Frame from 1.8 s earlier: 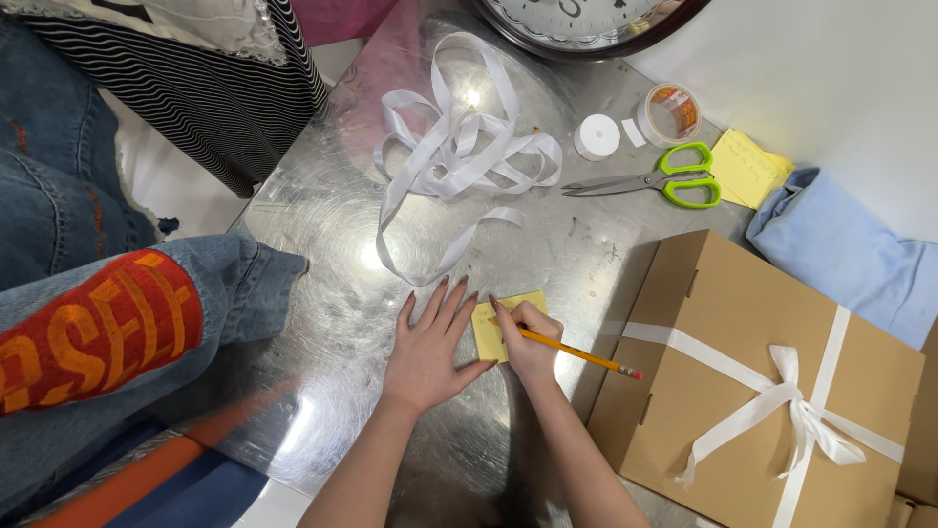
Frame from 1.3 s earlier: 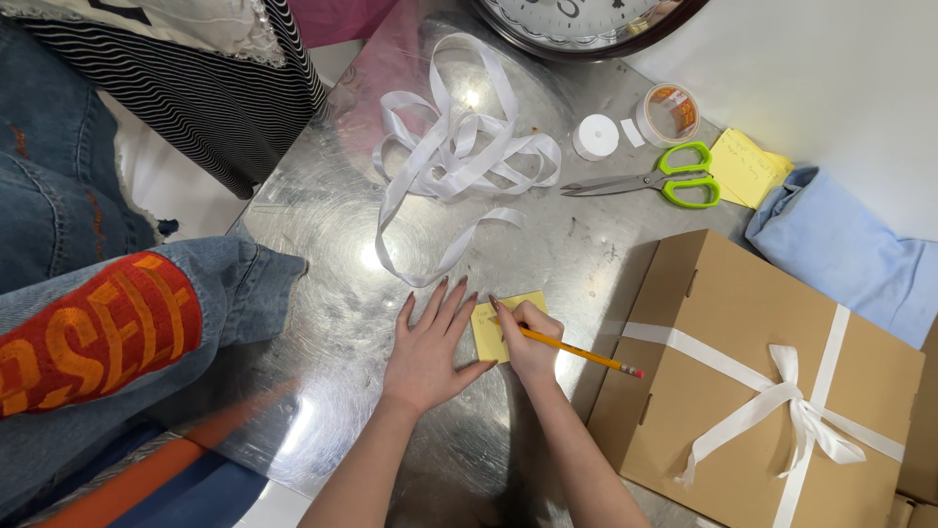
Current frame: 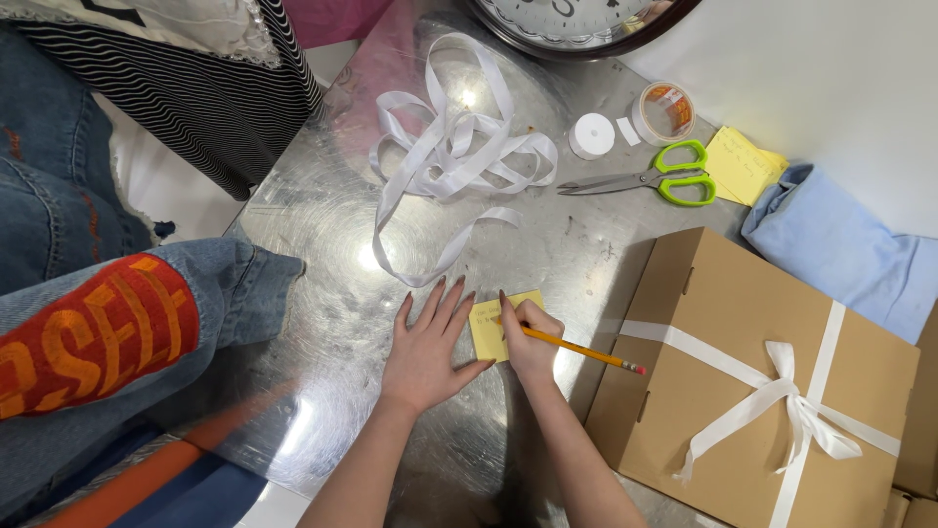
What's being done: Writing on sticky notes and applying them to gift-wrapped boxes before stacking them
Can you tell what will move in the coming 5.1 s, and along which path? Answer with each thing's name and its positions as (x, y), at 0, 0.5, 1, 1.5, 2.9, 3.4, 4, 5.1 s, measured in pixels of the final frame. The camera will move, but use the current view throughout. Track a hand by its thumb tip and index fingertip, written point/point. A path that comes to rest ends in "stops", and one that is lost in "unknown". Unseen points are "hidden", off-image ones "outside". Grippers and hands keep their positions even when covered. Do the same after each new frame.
yellow pencil: (577, 348) (576, 348) (578, 350) (578, 349) (533, 229) stops
left hand: (490, 363)/(472, 298) (490, 362)/(471, 299) (490, 361)/(471, 299) (491, 361)/(472, 298) (496, 359)/(475, 297) (501, 370)/(483, 300) (501, 365)/(481, 301) (492, 343)/(479, 300)
right hand: (503, 300)/(511, 335) (505, 301)/(511, 337) (507, 299)/(513, 334) (509, 299)/(513, 334) (560, 250)/(586, 223) (511, 372)/(522, 307) (519, 374)/(524, 315) (511, 359)/(510, 330)

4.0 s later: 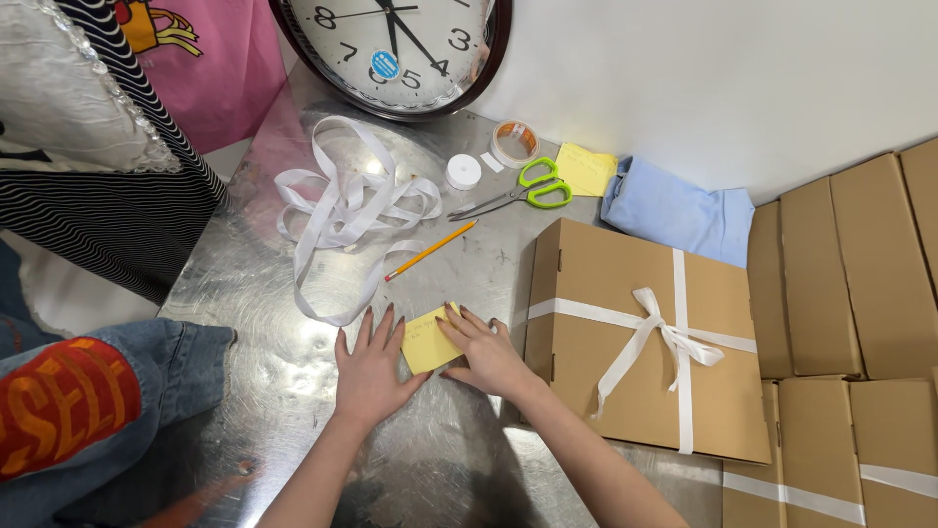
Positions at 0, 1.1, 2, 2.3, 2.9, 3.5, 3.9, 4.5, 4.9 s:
yellow sticky note with handwriting: (432, 340) (430, 332) (427, 327) (431, 312) (509, 267) (535, 374) (583, 372) (618, 377) (622, 371)
left hand: (430, 371)/(402, 324) (419, 356)/(400, 324) (428, 402)/(419, 359) (429, 401)/(421, 360) (432, 389)/(421, 349) (538, 377)/(530, 394) (580, 377)/(575, 388) (605, 381)/(607, 394) (597, 360)/(581, 376)
right hand: (449, 376)/(441, 326) (439, 366)/(432, 341) (430, 337)/(432, 335) (443, 305)/(449, 311) (519, 265)/(527, 292) (549, 393)/(546, 397) (623, 417)/(634, 386) (651, 363)/(650, 385) (656, 361)/(653, 376)

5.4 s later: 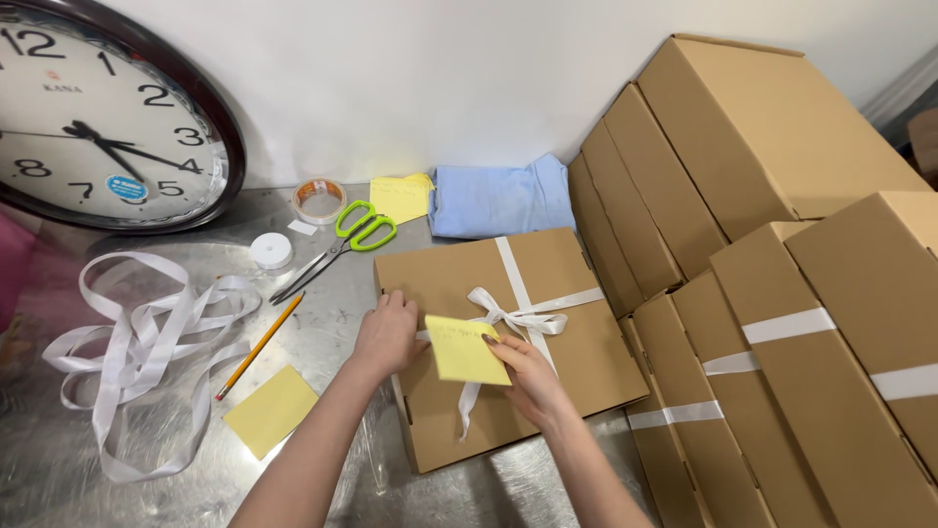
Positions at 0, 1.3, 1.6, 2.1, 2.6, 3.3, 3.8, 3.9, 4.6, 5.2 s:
yellow sticky note with handwriting: (467, 351) (453, 364) (448, 358) (443, 357) (438, 350) (436, 341) (434, 331) stops
left hand: (420, 344)/(409, 322) (425, 325)/(421, 333) (426, 327)/(425, 331) (434, 326)/(438, 328) (441, 321)/(441, 327) (431, 313)/(436, 315) (429, 303)/(434, 305) (429, 299)/(432, 303) (426, 296)/(429, 304) (427, 305)/(425, 290)
right hand: (485, 341)/(480, 345) (478, 354)/(477, 363) (475, 350)/(471, 359) (470, 337)/(467, 345) (458, 327)/(456, 333) (459, 320)/(455, 324) (467, 332)/(472, 332) (475, 328)/(478, 325) (442, 336)/(437, 319) (445, 336)/(438, 320)

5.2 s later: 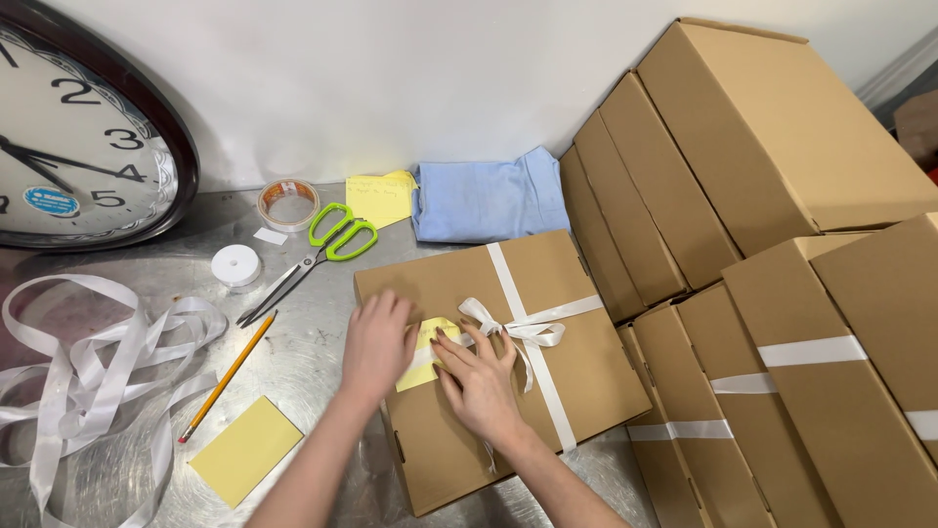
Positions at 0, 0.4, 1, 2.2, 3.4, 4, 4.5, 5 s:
yellow sticky note with handwriting: (427, 352) (425, 348) (427, 346) (426, 352) (428, 353) (395, 377) (395, 421) (390, 472)
cardboard box with white ribbon bow: (494, 353) (494, 353) (494, 353) (494, 353) (498, 356) (479, 389) (487, 429) (496, 470)
left hand: (417, 329)/(414, 312) (431, 371)/(417, 334) (436, 366)/(415, 331) (403, 366)/(387, 336) (412, 421)/(376, 395) (371, 478)/(342, 440) outside/(361, 492) outside
right hand: (439, 367)/(431, 349) (439, 365)/(427, 343) (441, 352)/(446, 321) (456, 339)/(454, 311) (601, 319)/(612, 315) (598, 397)/(581, 383) (611, 421)/(590, 404) (636, 462)/(613, 431)

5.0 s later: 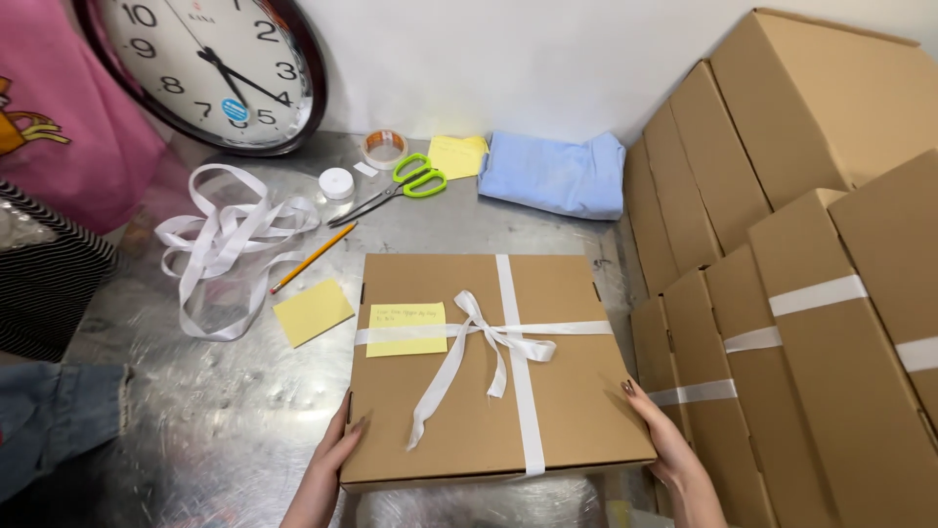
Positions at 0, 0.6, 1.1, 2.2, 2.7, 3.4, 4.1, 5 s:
yellow sticky note with handwriting: (406, 329) (368, 461) outside outside hidden hidden hidden hidden
cardboard box with white ribbon bow: (491, 355) (466, 501) outside outside hidden hidden hidden outside
left hand: (360, 422)/(354, 388) outside outside unknown
right hand: (626, 394)/(616, 376) outside/(605, 508) outside unknown

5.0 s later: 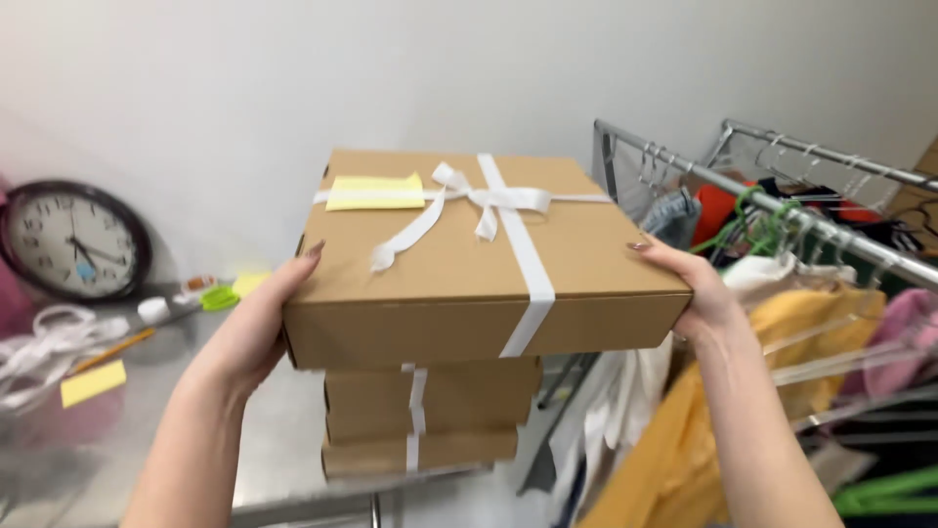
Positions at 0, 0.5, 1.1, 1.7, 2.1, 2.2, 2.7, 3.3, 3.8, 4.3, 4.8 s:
yellow sticky note with handwriting: (375, 192) (368, 172) (366, 181) (366, 181) (366, 181) (366, 181) (366, 181) hidden hidden hidden hidden
cardboard box with white ribbon bow: (472, 227) (443, 190) (439, 197) (430, 199) (427, 204) (438, 229) stops
left hand: (329, 234)/(329, 236) (355, 167)/(345, 190) (340, 200)/(319, 192) (338, 207)/(338, 195) (341, 213)/(339, 210) (351, 221)/(336, 207) (411, 399)/(367, 352) outside outside outside outside
right hand: (632, 239)/(623, 215) (554, 199)/(549, 190) (550, 205)/(553, 187) (530, 217)/(528, 205) (539, 214)/(540, 205) (534, 211)/(545, 199) (512, 381)/(527, 331) outside outside outside outside

